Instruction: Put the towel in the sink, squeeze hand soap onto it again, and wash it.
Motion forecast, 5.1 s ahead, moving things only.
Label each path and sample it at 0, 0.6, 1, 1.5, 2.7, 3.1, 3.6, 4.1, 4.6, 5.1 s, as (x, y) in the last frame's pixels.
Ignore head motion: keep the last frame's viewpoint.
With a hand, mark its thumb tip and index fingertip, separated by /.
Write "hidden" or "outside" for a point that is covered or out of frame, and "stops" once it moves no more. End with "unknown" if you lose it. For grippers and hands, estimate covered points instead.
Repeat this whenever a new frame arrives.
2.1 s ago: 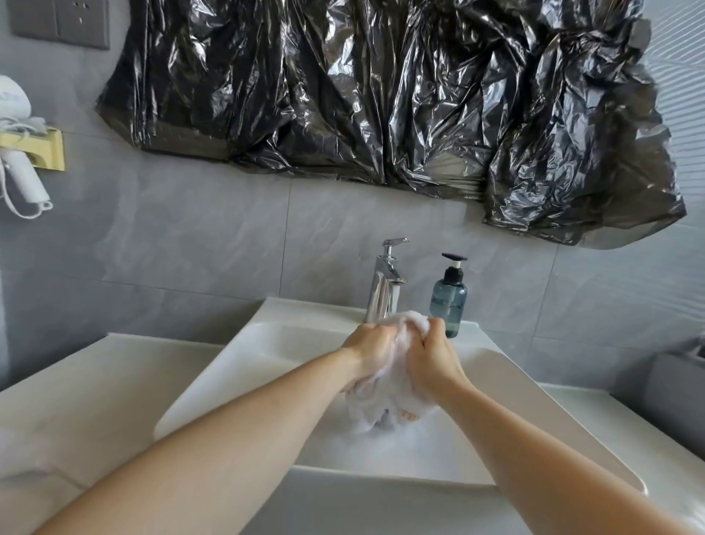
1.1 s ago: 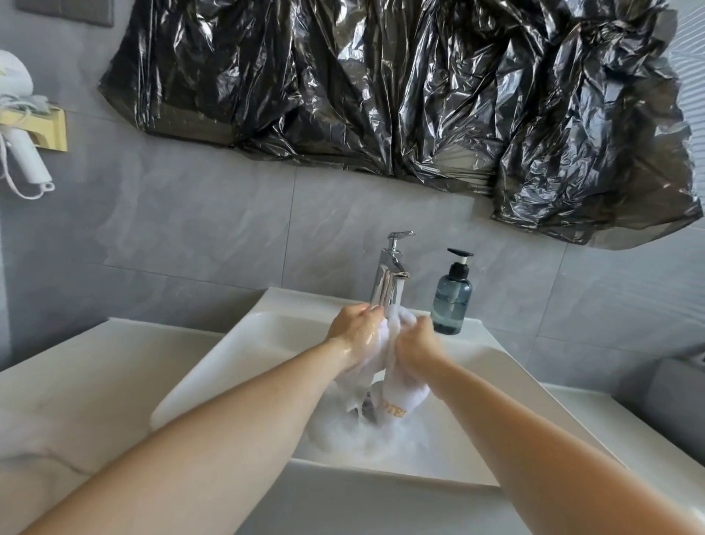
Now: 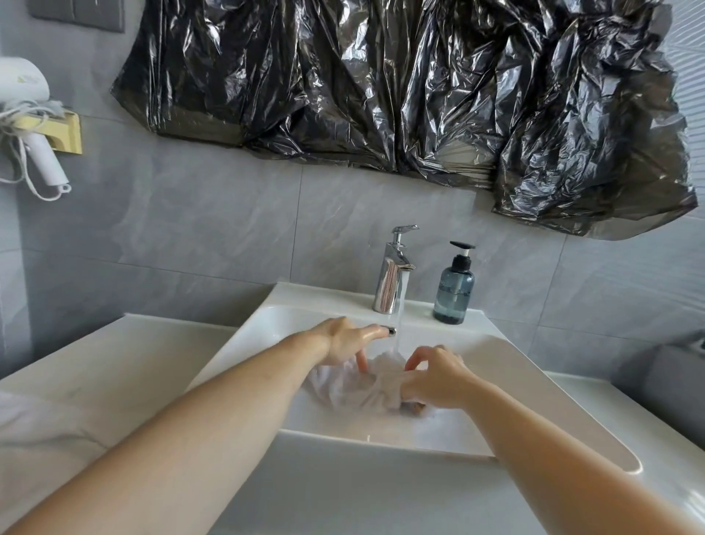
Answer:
small white towel with orange lettering: (363, 386) (386, 366) (405, 350) (391, 344) (396, 347) (392, 349) (393, 349) (405, 339) (377, 369) (378, 343)
left hand: (390, 336)/(362, 370) (369, 345)/(368, 341) (414, 311)/(416, 326) (399, 290)/(407, 300) (400, 297)/(411, 308) (395, 296)/(404, 310) (391, 293)/(402, 304) (385, 298)/(375, 306) (350, 368)/(364, 345) (369, 326)/(374, 327)
right hand: (401, 393)/(406, 370) (422, 351)/(420, 345) (426, 331)/(430, 324) (407, 304)/(403, 306) (417, 309)/(405, 307) (409, 309)/(396, 308) (406, 307)/(392, 304) (435, 323)/(424, 329) (390, 393)/(392, 362) (400, 330)/(415, 321)

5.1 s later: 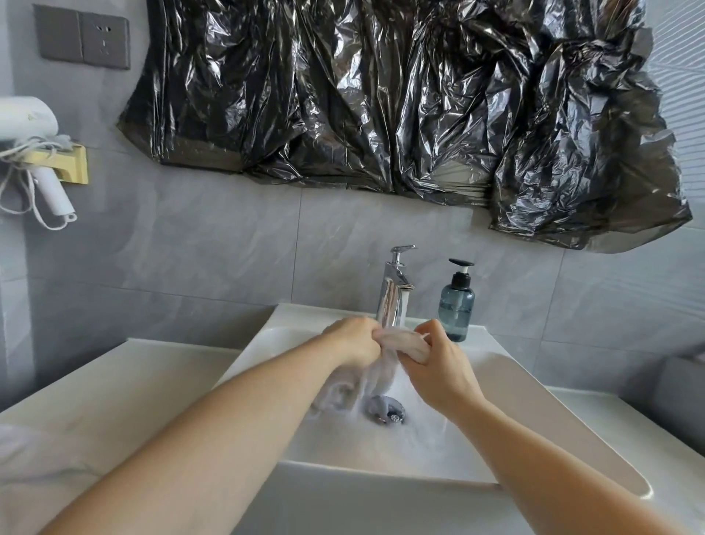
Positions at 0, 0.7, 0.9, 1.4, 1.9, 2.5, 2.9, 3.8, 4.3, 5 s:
small white towel with orange lettering: (380, 364) (392, 371) (387, 372) (376, 372) (386, 352) (398, 355) (400, 356) (398, 366) (407, 357) (398, 362)
left hand: (371, 347)/(376, 348) (388, 357)/(374, 343) (364, 340)/(371, 338) (365, 413)/(354, 384) (384, 295)/(395, 318) (403, 304)/(408, 325) (405, 316)/(413, 328) (411, 325)/(414, 332) (396, 318)/(389, 330) (382, 315)/(383, 320)
right hand: (402, 351)/(416, 341) (392, 336)/(419, 351) (380, 342)/(411, 346) (408, 363)/(421, 361) (396, 315)/(402, 320) (418, 310)/(415, 317) (418, 316)/(411, 318) (414, 324)/(406, 321) (429, 319)/(424, 325) (412, 328)/(411, 342)

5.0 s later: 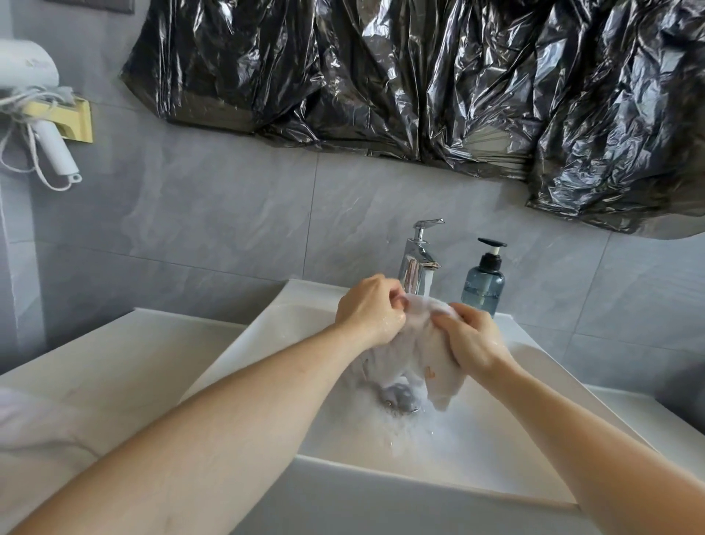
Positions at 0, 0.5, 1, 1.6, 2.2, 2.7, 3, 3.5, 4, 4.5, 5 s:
small white towel with orange lettering: (416, 347) (419, 352) (424, 339) (420, 380) (427, 353) (420, 330) (430, 335) (418, 316) (418, 344) (417, 343) (412, 350)
left hand: (402, 295)/(401, 301) (406, 338)/(398, 346) (416, 284)/(420, 293) (396, 353)/(407, 339) (416, 319)/(426, 302) (399, 298)/(406, 295) (425, 366)/(422, 306) (414, 308)/(412, 307) (389, 313)/(397, 312) (402, 291)/(405, 308) (418, 294)/(415, 306)
right hand: (434, 311)/(432, 327) (446, 302)/(438, 295) (407, 350)/(427, 326) (411, 384)/(420, 349) (429, 327)/(434, 284) (406, 344)/(418, 319) (429, 342)/(426, 303) (399, 356)/(409, 320) (428, 338)/(434, 322) (432, 317)/(421, 306) (424, 326)/(411, 320)

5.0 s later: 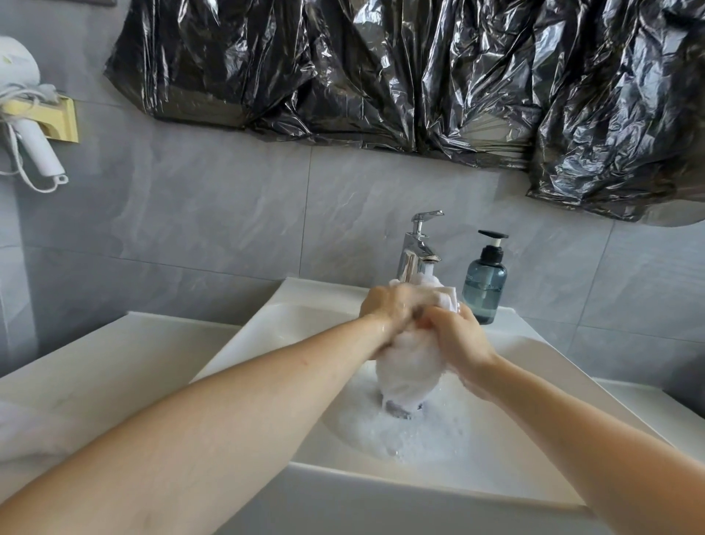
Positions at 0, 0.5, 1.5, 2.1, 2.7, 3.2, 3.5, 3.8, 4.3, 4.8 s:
small white towel with orange lettering: (413, 347) (423, 342) (443, 342) (421, 328) (402, 331) (407, 325) (405, 324) (408, 325) (431, 324) (421, 310)
left hand: (418, 289)/(415, 301) (434, 289)/(432, 307) (446, 298)/(416, 268) (435, 368)/(423, 294) (389, 281)/(393, 298) (387, 278)/(399, 290) (403, 293)/(407, 289) (389, 308)/(404, 300) (418, 327)/(411, 293) (409, 357)/(388, 358)
right hand: (426, 322)/(412, 316) (434, 319)/(416, 309) (444, 312)/(438, 301) (419, 302)/(430, 296) (414, 292)/(416, 323) (421, 291)/(412, 303) (398, 302)/(413, 296) (409, 348)/(420, 309) (438, 312)/(439, 316) (426, 314)/(436, 319)

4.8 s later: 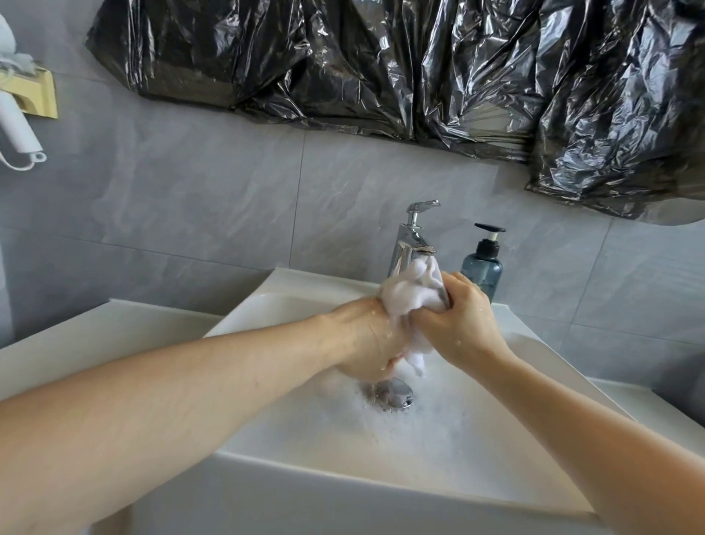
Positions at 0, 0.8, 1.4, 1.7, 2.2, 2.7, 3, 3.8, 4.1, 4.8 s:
small white towel with orange lettering: (413, 303) (406, 320) (399, 325) (393, 348) (407, 322) (406, 329) (392, 329) (412, 332) (409, 339) (399, 325)
left hand: (400, 352)/(378, 352) (388, 312)/(401, 304) (394, 284)/(390, 297) (401, 294)/(395, 303) (394, 283)/(389, 294) (398, 273)/(378, 289) (379, 255)/(378, 273) (407, 271)/(417, 289) (408, 287)/(416, 300) (400, 251)/(401, 280)
right hand: (418, 308)/(429, 313) (425, 288)/(430, 293) (398, 307)/(414, 303) (416, 295)/(412, 319) (453, 293)/(429, 319) (448, 303)/(437, 332) (408, 303)/(406, 318) (428, 307)/(437, 308) (420, 311)/(432, 308) (410, 305)/(423, 314)

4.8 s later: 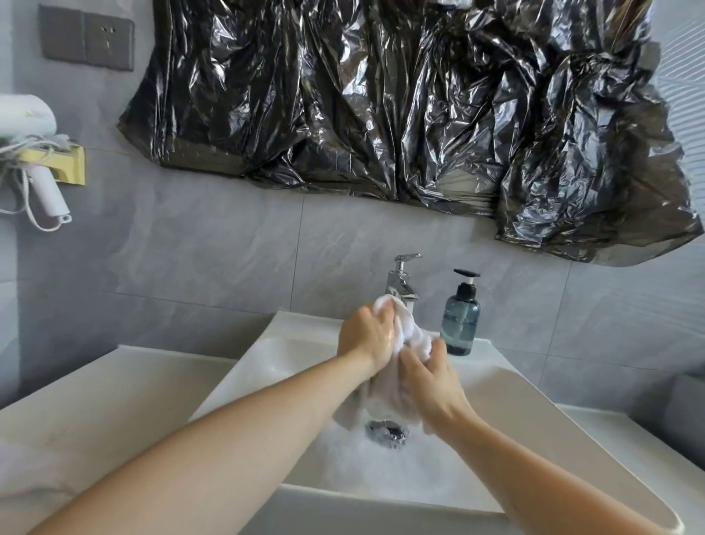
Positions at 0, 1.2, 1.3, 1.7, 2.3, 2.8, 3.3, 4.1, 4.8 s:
small white towel with orange lettering: (391, 364) (406, 372) (407, 386) (408, 382) (388, 369) (397, 376) (402, 380) (394, 360) (402, 375)
left hand: (390, 299)/(392, 322) (406, 315)/(415, 331) (416, 327)/(427, 337) (408, 329)/(401, 331) (380, 309)/(389, 323) (398, 319)/(407, 334) (410, 323)/(424, 336) (384, 298)/(398, 319) (403, 316)/(402, 328)
right hand: (400, 347)/(411, 354) (413, 350)/(423, 347) (412, 353)/(423, 356) (425, 352)/(428, 351) (401, 341)/(404, 338) (416, 351)/(417, 348) (415, 338)/(411, 342) (387, 336)/(373, 354) (413, 324)/(420, 344)

